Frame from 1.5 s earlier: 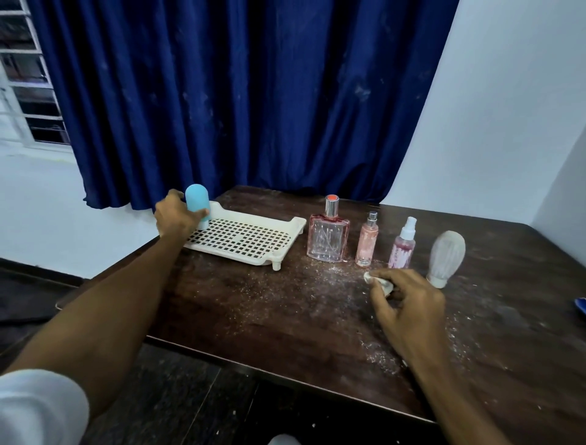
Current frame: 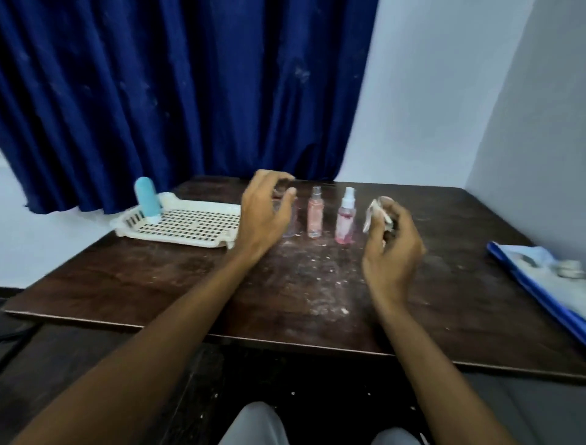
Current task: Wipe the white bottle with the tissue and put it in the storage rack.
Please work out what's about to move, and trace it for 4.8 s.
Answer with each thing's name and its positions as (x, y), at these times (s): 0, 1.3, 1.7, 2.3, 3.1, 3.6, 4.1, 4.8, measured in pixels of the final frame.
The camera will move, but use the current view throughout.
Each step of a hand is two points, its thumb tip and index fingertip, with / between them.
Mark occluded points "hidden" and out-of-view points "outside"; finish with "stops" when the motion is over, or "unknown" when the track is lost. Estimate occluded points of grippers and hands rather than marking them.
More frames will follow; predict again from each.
white squeeze bottle: hidden (374, 227) (371, 241) (374, 238) (382, 240) stops
crumpled white tissue: (377, 217) (437, 219) (424, 219) (406, 218) (403, 216) (393, 218) (397, 221) (393, 225)
left hand: (289, 189)/(289, 178) (398, 220)/(379, 212) (373, 199)/(387, 228) (368, 212)/(392, 217) (383, 217)/(399, 214) (384, 219)/(400, 214) (384, 218)/(397, 211) (378, 218)/(393, 211)
right hand: (381, 212)/(382, 201) (439, 217)/(437, 208) (427, 216)/(426, 208) (410, 218)/(406, 208) (407, 217)/(405, 208) (401, 219)/(402, 208) (400, 222)/(401, 212) (391, 229)/(391, 219)

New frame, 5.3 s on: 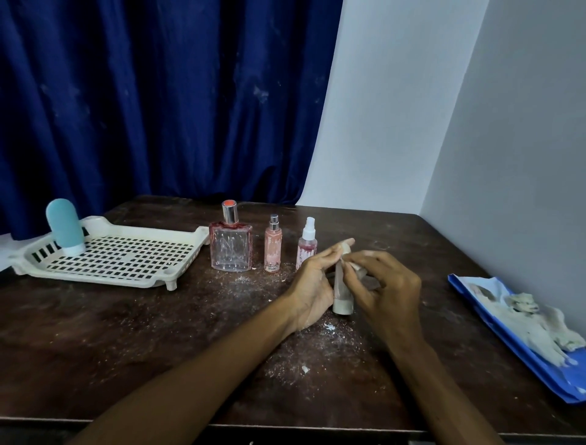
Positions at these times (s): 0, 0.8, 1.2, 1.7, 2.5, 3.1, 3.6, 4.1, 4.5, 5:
crumpled white tissue: (353, 266) (372, 258) (362, 263) (355, 263) (361, 270) (362, 270) (365, 278) (363, 275) (358, 278) (360, 278)
left hand: (343, 250)/(355, 243) (329, 250)/(354, 251) (328, 250)/(355, 254) (328, 251)/(350, 256) (328, 252)/(352, 257) (330, 252)/(354, 256) (332, 251)/(357, 253) (334, 251)/(356, 252) stops
right hand: (347, 269)/(349, 256) (372, 258)/(371, 248) (363, 265)/(361, 253) (358, 267)/(354, 256) (358, 272)/(355, 261) (359, 268)/(356, 260) (356, 273)/(354, 263) (356, 267)/(354, 259) (349, 272)/(350, 263) (350, 273)/(352, 264)

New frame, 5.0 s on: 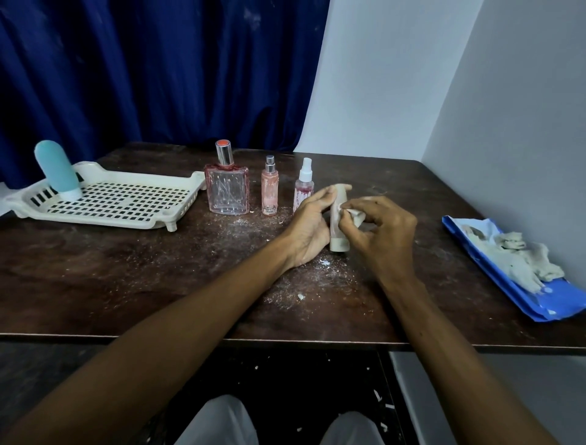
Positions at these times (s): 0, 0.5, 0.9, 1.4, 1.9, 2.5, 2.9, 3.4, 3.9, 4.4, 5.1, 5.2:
crumpled white tissue: (355, 217) (352, 221) (355, 220) (354, 220) (364, 214) (354, 224) (359, 224) (360, 223) (351, 222) (352, 226) (351, 232) (351, 237)
left hand: (335, 193)/(351, 192) (332, 192)/(349, 195) (329, 193)/(345, 192) (330, 192)/(347, 191) (323, 189)/(345, 191) (319, 189)/(342, 189) (322, 188)/(344, 189) (323, 188)/(342, 185) (334, 189)/(344, 179) (334, 187)/(343, 179) (332, 188)/(340, 179) (331, 188)/(338, 179)
right hand: (345, 212)/(348, 203) (341, 216)/(343, 207) (345, 215)/(347, 206) (343, 217)/(344, 208) (357, 210)/(356, 203) (346, 219)/(345, 211) (352, 220)/(348, 211) (350, 218)/(346, 211) (339, 218)/(340, 207) (341, 223)/(342, 213) (341, 228)/(348, 228) (341, 234)/(348, 234)

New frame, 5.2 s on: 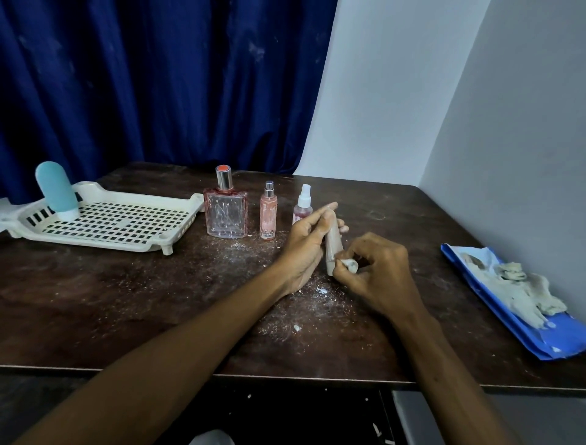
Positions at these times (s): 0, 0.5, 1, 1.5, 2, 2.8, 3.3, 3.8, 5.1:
white squeeze bottle: (332, 243) (329, 242) (330, 243) (329, 242) (328, 243) (327, 243) (327, 243) (329, 243) (340, 262)
crumpled white tissue: (349, 265) (361, 253) (355, 251) (361, 252) (356, 261) (354, 262) (349, 261) (356, 264) (366, 235)
left hand: (329, 215)/(337, 206) (320, 214)/(332, 209) (323, 212)/(341, 209) (319, 212)/(337, 209) (318, 212)/(334, 210) (319, 212)/(332, 209) (318, 213)/(334, 210) (317, 214)/(334, 211) (349, 223)/(365, 231)
right hand: (338, 262)/(345, 263) (352, 250)/(351, 244) (345, 249)/(345, 242) (353, 250)/(351, 243) (349, 256)/(345, 252) (345, 259)/(341, 252) (339, 257)/(336, 251) (346, 262)/(346, 259) (367, 232)/(367, 223)

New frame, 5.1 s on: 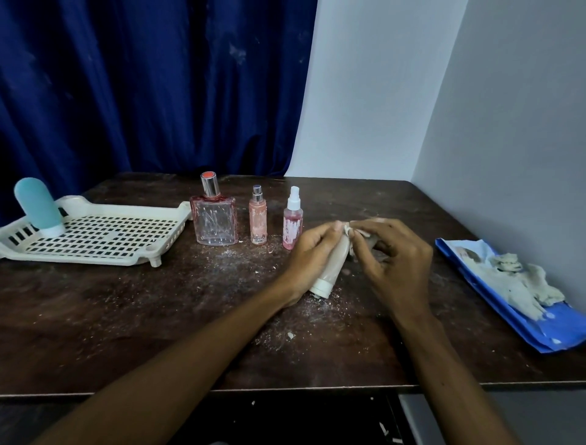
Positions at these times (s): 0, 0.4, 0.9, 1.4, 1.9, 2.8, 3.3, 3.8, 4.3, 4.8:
white squeeze bottle: (332, 263) (334, 264) (322, 257) (324, 256) (323, 258) (336, 259) (339, 263) (330, 252) (329, 250) (325, 248)
crumpled white tissue: (357, 235) (359, 231) (371, 230) (384, 226) (377, 225) (361, 232) (356, 229) (361, 227) (356, 236) (355, 248)
left hand: (339, 223)/(357, 230) (353, 238)/(351, 228) (318, 208)/(344, 227) (318, 211)/(339, 225) (314, 227)/(344, 235) (339, 225)/(356, 234) (343, 229)/(360, 243) (323, 217)/(345, 223) (317, 218)/(341, 220) (309, 217)/(335, 217)
right hand: (358, 232)/(357, 222) (358, 229)/(358, 220) (370, 224)/(370, 217) (384, 216)/(384, 211) (377, 219)/(378, 210) (360, 232)/(361, 221) (365, 228)/(360, 216) (365, 228)/(361, 218) (353, 236)/(351, 226) (346, 245)/(346, 237)

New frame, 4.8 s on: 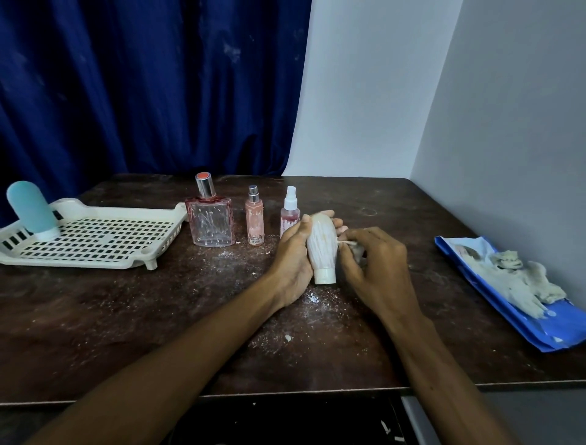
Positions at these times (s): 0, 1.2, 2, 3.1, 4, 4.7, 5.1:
crumpled white tissue: (353, 248) (348, 262) (347, 265) (340, 266) (342, 261) (344, 261) (350, 255)
left hand: (306, 217)/(332, 217) (307, 214)/(322, 211) (312, 216)/(324, 210) (318, 218)/(324, 207) (328, 219)/(328, 205) (324, 217)/(327, 206) (311, 217)/(323, 210)
right hand: (344, 245)/(343, 237) (339, 262)/(334, 261) (334, 266)/(333, 261) (329, 266)/(329, 259) (333, 258)/(337, 259) (332, 259)/(335, 256) (346, 248)/(341, 239)

